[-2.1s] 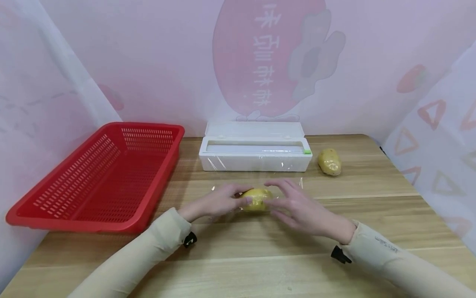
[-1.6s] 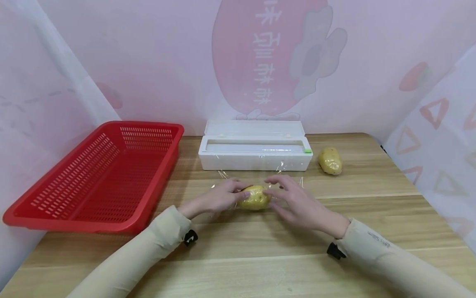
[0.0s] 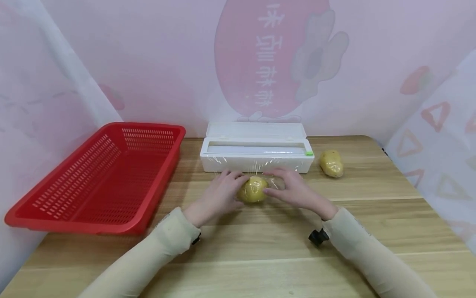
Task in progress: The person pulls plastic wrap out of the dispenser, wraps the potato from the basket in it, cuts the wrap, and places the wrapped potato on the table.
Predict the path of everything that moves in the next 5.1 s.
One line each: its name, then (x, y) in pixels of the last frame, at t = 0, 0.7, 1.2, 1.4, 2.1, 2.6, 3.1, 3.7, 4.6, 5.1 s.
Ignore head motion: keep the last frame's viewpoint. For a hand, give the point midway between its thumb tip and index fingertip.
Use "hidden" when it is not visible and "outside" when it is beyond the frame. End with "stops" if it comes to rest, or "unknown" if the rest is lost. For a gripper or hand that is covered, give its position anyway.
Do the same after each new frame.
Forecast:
yellow potato: (253, 190) (250, 186) (252, 184) (252, 184) (253, 181) (253, 176) (253, 174) (252, 171) stops
clear plastic wrap sheet: (254, 179) (252, 177) (254, 176) (253, 176) (254, 175) (254, 172) (254, 171) (253, 168) stops
left hand: (239, 190) (235, 184) (242, 186) (241, 185) (242, 183) (238, 178) (240, 176) (237, 173) stops
right hand: (254, 183) (246, 186) (246, 186) (246, 186) (248, 177) (249, 172) stops

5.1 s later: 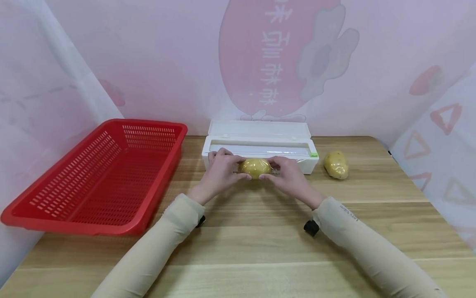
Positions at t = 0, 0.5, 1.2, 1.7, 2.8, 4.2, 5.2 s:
yellow potato: (256, 168) (255, 168) (255, 171) (256, 170) (256, 178) (258, 188) hidden
clear plastic wrap sheet: (257, 166) (256, 167) (256, 168) (257, 168) (261, 174) (284, 180) (284, 180)
left hand: (240, 170) (242, 170) (242, 171) (242, 172) (236, 179) (276, 167) (304, 154)
right hand: (252, 171) (252, 171) (253, 173) (255, 172) (301, 153) (300, 157) (300, 156)

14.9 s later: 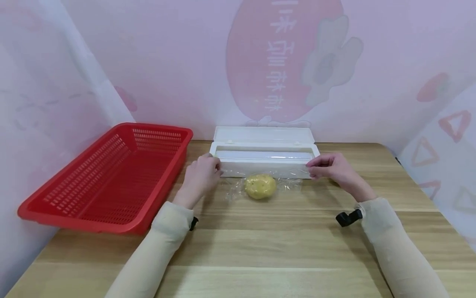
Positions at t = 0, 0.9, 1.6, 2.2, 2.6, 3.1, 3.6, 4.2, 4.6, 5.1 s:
yellow potato: (260, 186) (261, 187) (259, 188) (261, 190) (261, 190) (265, 197) (262, 193) (262, 192) (262, 208) (260, 219)
clear plastic wrap sheet: (263, 182) (264, 184) (264, 186) (263, 189) (263, 189) (265, 196) (263, 193) (263, 192) (262, 206) (265, 221)
left hand: (213, 172) (218, 174) (216, 181) (215, 186) (217, 185) (217, 200) (215, 201) (218, 203) (216, 190) (236, 206)
right hand: (299, 168) (299, 170) (300, 173) (301, 177) (299, 182) (301, 190) (296, 189) (293, 193) (293, 191) (276, 194)

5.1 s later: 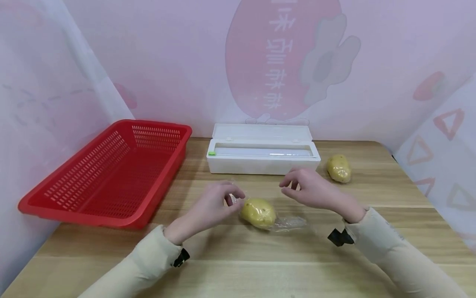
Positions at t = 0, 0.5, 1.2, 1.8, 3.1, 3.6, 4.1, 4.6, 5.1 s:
yellow potato: (258, 213) (260, 212) (258, 215) (255, 215) (253, 198) (253, 197) (253, 199) stops
clear plastic wrap sheet: (263, 214) (264, 214) (260, 217) (257, 218) (256, 204) (256, 201) (255, 193) stops
left hand: (235, 201) (239, 206) (241, 201) (241, 200) (239, 200) (241, 200) (243, 201) (243, 198) (240, 190)
right hand: (273, 189) (260, 203) (259, 208) (257, 207) (257, 215) (252, 209) (247, 196) (245, 192) (243, 191)

